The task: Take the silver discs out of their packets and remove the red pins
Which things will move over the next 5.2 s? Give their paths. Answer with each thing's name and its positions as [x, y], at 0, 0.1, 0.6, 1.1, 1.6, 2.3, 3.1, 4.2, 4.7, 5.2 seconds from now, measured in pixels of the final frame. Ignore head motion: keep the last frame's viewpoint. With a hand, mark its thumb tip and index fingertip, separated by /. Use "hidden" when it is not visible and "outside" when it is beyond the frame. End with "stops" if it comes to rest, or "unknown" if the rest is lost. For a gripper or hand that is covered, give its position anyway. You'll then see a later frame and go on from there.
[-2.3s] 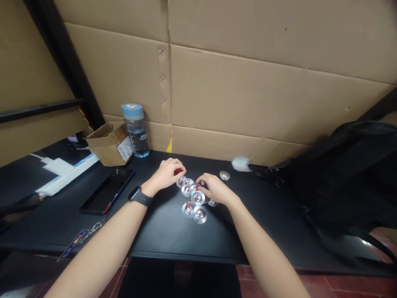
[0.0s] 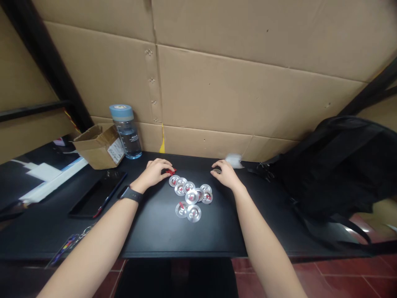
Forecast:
silver disc: [190, 187] [190, 187] [190, 187] [190, 187] [190, 186] [193, 176] [192, 173] [216, 172] stops
red pin: hidden hidden hidden hidden hidden [193, 177] [191, 174] [172, 170] hidden hidden
left hand: [173, 173]/[173, 172] [172, 174]/[174, 175] [171, 163]/[175, 160] [174, 168]/[172, 169] [173, 170]/[172, 169] [183, 171]/[183, 170] [189, 173]/[190, 174] [170, 170]/[171, 170] [173, 171]/[175, 171] [172, 168]/[173, 167]
right hand: [212, 172]/[212, 168] [211, 172]/[211, 168] [212, 171]/[211, 167] [205, 175]/[204, 170] [190, 186]/[188, 184] [195, 175]/[197, 170] [192, 184]/[190, 168] [215, 178]/[218, 170] [206, 172]/[205, 168] [181, 193]/[178, 189]

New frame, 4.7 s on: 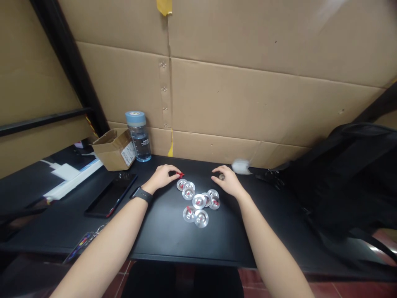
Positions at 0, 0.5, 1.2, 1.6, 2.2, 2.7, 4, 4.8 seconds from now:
silver disc: [188, 193] [187, 193] [197, 178] [199, 174] [197, 175] [198, 173] [218, 171] [222, 177]
red pin: [189, 194] [188, 192] [200, 176] [201, 175] [202, 174] [201, 173] [180, 168] hidden
left hand: [181, 175]/[182, 174] [179, 172]/[181, 171] [190, 176]/[192, 177] [197, 178]/[198, 176] [197, 175]/[197, 174] [198, 176]/[197, 176] [177, 169]/[177, 169] [176, 166]/[178, 168]
right hand: [213, 177]/[212, 173] [188, 197]/[185, 193] [199, 176]/[200, 176] [202, 172]/[203, 172] [199, 175]/[201, 176] [202, 172]/[204, 176] [214, 177]/[217, 171] [221, 181]/[222, 176]

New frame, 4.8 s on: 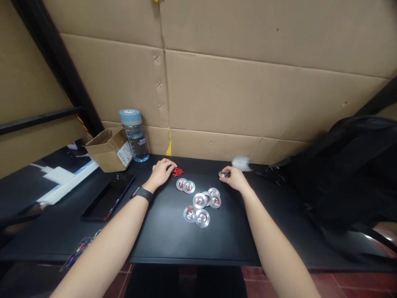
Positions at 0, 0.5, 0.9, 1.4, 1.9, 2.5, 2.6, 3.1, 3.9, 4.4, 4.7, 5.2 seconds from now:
silver disc: [189, 187] [189, 187] [190, 186] [200, 176] [211, 169] [224, 175] [224, 176] [223, 174] [222, 175] [222, 175] hidden hidden
silver disc: [182, 184] [182, 184] [182, 184] [182, 184] [182, 184] [182, 184] [182, 184] [182, 184] [194, 174] [196, 178] [214, 171] [223, 174]
red pin: [189, 188] [189, 188] [191, 186] [187, 176] [183, 166] [179, 170] [179, 171] hidden hidden hidden hidden hidden
red pin: [181, 185] [181, 185] [181, 185] [181, 185] [181, 185] [181, 185] [181, 185] [182, 185] [197, 175] [198, 179] [177, 165] [179, 170]
left hand: [175, 166]/[177, 168] [175, 165]/[177, 168] [179, 165]/[181, 164] [199, 178]/[199, 178] [180, 165]/[181, 166] [175, 168]/[176, 169] [175, 168]/[176, 169] [184, 185]/[181, 185] [196, 173]/[196, 174] [194, 178]/[195, 176] [174, 164]/[175, 164] [176, 169]/[177, 169]
right hand: [221, 179]/[222, 174] [208, 179]/[207, 175] [194, 183]/[195, 185] [199, 171]/[201, 177] [205, 173]/[209, 168] [222, 178]/[223, 174] [222, 179]/[223, 175] [220, 176]/[221, 172] [197, 182]/[196, 170] [198, 186]/[197, 175] [213, 176]/[213, 169] [221, 179]/[221, 173]

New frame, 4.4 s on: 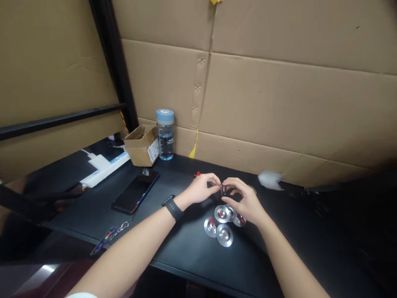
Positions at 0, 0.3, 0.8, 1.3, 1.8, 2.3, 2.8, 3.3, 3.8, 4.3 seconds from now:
silver disc: [223, 190] [240, 183] [248, 189] [252, 191] [256, 192] [256, 192] [256, 192] hidden hidden hidden
silver disc: [222, 214] [222, 214] [222, 214] [222, 214] [221, 215] [228, 188] [225, 188] [234, 185] [250, 187] [249, 189]
red pin: [223, 190] [201, 170] [201, 175] hidden hidden hidden hidden hidden hidden hidden
red pin: hidden [221, 215] [221, 215] [221, 215] [220, 216] [229, 190] [229, 191] [223, 187] [198, 178] hidden
left hand: [218, 188]/[220, 186] [197, 168]/[199, 168] [198, 174]/[198, 174] [199, 174]/[199, 173] [204, 174]/[205, 174] [224, 190]/[223, 187] [222, 192]/[220, 191] [218, 187]/[217, 190] [194, 179]/[194, 182] [194, 179]/[191, 182]
right hand: [222, 197]/[222, 185] [237, 188]/[238, 181] [244, 193]/[245, 186] [244, 193]/[244, 186] [220, 213]/[222, 210] [231, 184]/[229, 191] [225, 198]/[229, 191] [232, 187]/[235, 182] [243, 192]/[248, 186] [244, 195]/[247, 188]

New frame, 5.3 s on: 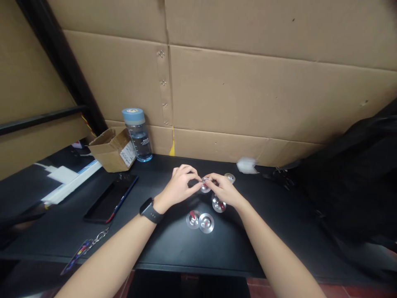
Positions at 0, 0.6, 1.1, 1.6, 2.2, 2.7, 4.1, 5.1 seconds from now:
silver disc: [205, 185] [209, 177] [227, 176] [229, 177] hidden hidden [230, 178] hidden
silver disc: [219, 205] [219, 205] [219, 205] [219, 205] [219, 205] [218, 197] [203, 181] [229, 172]
red pin: [205, 186] [190, 173] [180, 170] hidden hidden hidden hidden hidden
red pin: hidden hidden [222, 205] [222, 205] [222, 205] [219, 199] [202, 182] [179, 169]
left hand: [202, 184]/[201, 183] [188, 174]/[186, 177] [179, 170]/[178, 171] [177, 169]/[177, 170] [175, 171]/[175, 171] [175, 169]/[175, 170] [201, 178]/[201, 179] [175, 169]/[173, 172]
right hand: [206, 181]/[209, 188] [205, 183]/[212, 178] [222, 181]/[227, 176] [226, 181]/[228, 177] [217, 192]/[219, 193] [218, 186]/[219, 188] [205, 176]/[204, 172] [227, 174]/[227, 168]

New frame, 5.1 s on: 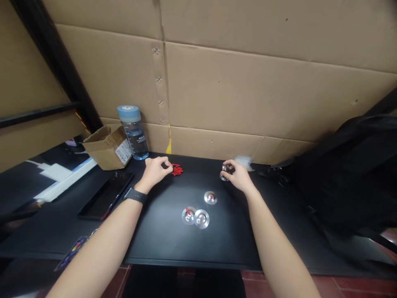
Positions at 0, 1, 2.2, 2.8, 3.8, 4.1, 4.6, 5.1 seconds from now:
silver disc: [211, 198] [211, 198] [201, 177] [221, 170] [226, 176] [226, 176] hidden hidden
silver disc: [202, 219] [202, 219] [202, 219] [202, 219] [201, 219] [201, 218] [210, 180] [225, 175]
red pin: [212, 196] [212, 196] [200, 177] [181, 168] hidden hidden hidden hidden
left hand: [171, 167]/[169, 169] [175, 168]/[176, 169] [197, 178]/[198, 178] [177, 169]/[176, 170] [174, 166]/[176, 165] [177, 164]/[179, 165] [200, 194]/[204, 190] [202, 194]/[205, 194]
right hand: [222, 172]/[223, 165] [223, 178]/[224, 173] [201, 177]/[201, 177] [217, 175]/[218, 169] [202, 227]/[198, 220] [205, 226]/[196, 211] [211, 184]/[208, 178] [225, 173]/[225, 172]

